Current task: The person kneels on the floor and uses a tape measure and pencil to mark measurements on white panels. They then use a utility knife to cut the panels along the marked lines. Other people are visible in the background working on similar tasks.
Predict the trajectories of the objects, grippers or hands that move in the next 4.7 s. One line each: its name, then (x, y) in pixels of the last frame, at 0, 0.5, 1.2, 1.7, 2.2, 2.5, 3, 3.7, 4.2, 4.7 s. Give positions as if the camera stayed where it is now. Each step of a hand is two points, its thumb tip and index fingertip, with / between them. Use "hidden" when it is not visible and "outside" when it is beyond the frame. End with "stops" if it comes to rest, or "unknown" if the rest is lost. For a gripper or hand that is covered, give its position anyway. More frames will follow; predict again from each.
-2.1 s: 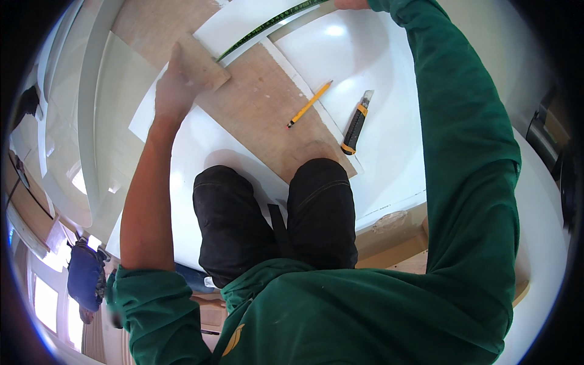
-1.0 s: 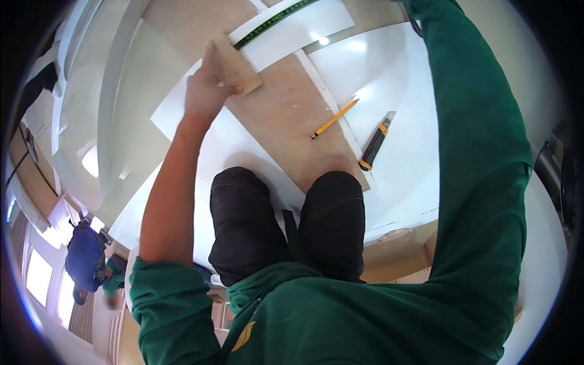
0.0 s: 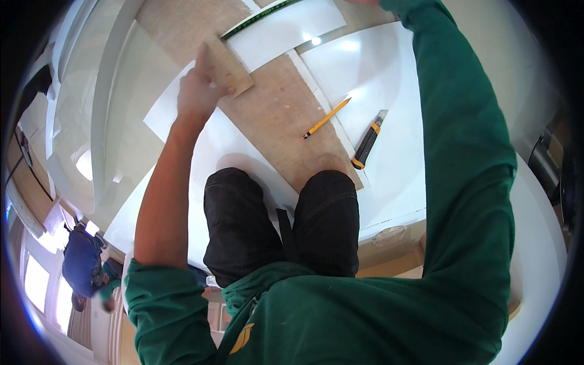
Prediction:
black tape measure: hidden (423, 116) (413, 136) stops
yellow and black utility knife: (370, 140) (370, 140) (374, 130) (257, 63) (239, 50) (238, 50) (259, 81) (244, 49) (240, 50) (245, 60)
right hand: outside (409, 106)/(433, 105) (362, 132)/(381, 124) (257, 68)/(269, 66) (243, 62)/(252, 55) (242, 58)/(253, 56) (264, 88)/(272, 85) (247, 58)/(258, 55) (243, 57)/(255, 54) (253, 70)/(261, 66)

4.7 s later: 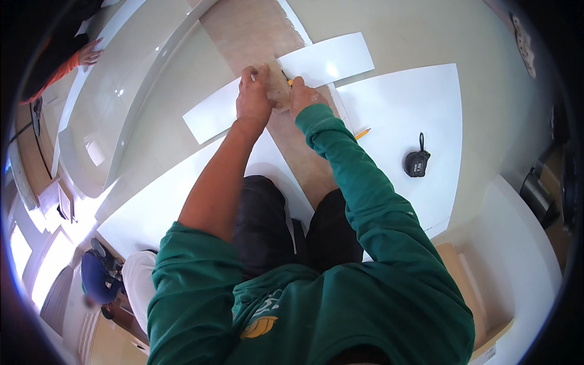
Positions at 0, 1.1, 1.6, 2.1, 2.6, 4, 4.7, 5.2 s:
yellow and black utility knife: (291, 84) (289, 74) (289, 82) (305, 115) (291, 73) (293, 78) (289, 80) (352, 100)
right hand: (293, 94)/(299, 92) (282, 99)/(297, 79) (287, 93)/(297, 89) (303, 122)/(311, 121) (286, 80)/(297, 80) (290, 83)/(300, 84) (284, 95)/(296, 85) (338, 96)/(345, 101)

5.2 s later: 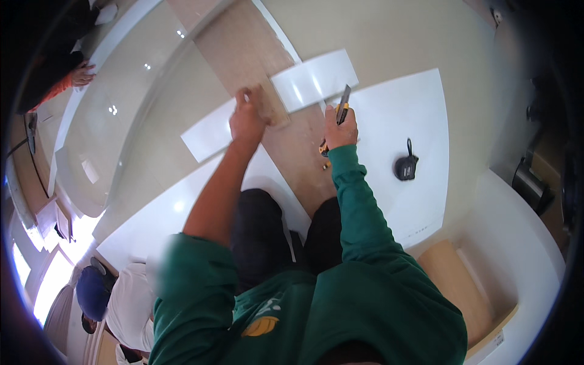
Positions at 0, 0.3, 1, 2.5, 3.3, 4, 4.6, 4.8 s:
yellow and black utility knife: (340, 113) (338, 109) (349, 219) (284, 221) (302, 269) (303, 270) (255, 253) (267, 245)
small wooden block: (271, 103) (267, 102) (243, 122) (200, 204) stops
longer white panel piece: (213, 129) (213, 129) (213, 129) (234, 213) (258, 264) (249, 273) (214, 262) (210, 249)
shorter white panel piece: (315, 80) (322, 85) (327, 207) (232, 261) (260, 309) (258, 306) (233, 294) (222, 279)
left hand: (268, 124)/(258, 87) (270, 125)/(256, 88) (248, 141)/(234, 112) (223, 229)/(227, 212) (252, 284)/(254, 266) (230, 280)/(236, 265) (206, 268)/(205, 250) (200, 252)/(186, 230)
right hand: (327, 110)/(333, 114) (330, 98)/(340, 99) (341, 209)/(345, 208) (266, 226)/(272, 214) (280, 279)/(291, 261) (280, 274)/(289, 264) (236, 260)/(251, 250) (251, 252)/(258, 242)

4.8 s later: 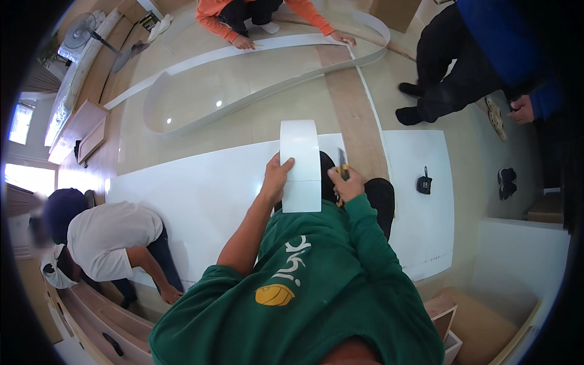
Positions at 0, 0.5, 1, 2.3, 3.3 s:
yellow and black utility knife: (343, 173) (385, 203) (388, 199) (386, 115) (387, 118)
longer white panel piece: (300, 162) (287, 185) (301, 181) (272, 60) (261, 47)
shorter white panel piece: (301, 182) (288, 194) (299, 190) (279, 56) (268, 47)
long curled white strip: (260, 94) (260, 94) (260, 94) (260, 94) (303, 143)
left hand: (292, 160)/(284, 148) (279, 174)/(278, 171) (296, 169)/(286, 155) (261, 63)/(263, 57) (312, 107)/(309, 110)
right hand: (331, 174)/(334, 176) (384, 193)/(383, 194) (385, 189)/(386, 192) (386, 118)/(391, 112) (385, 121)/(389, 117)

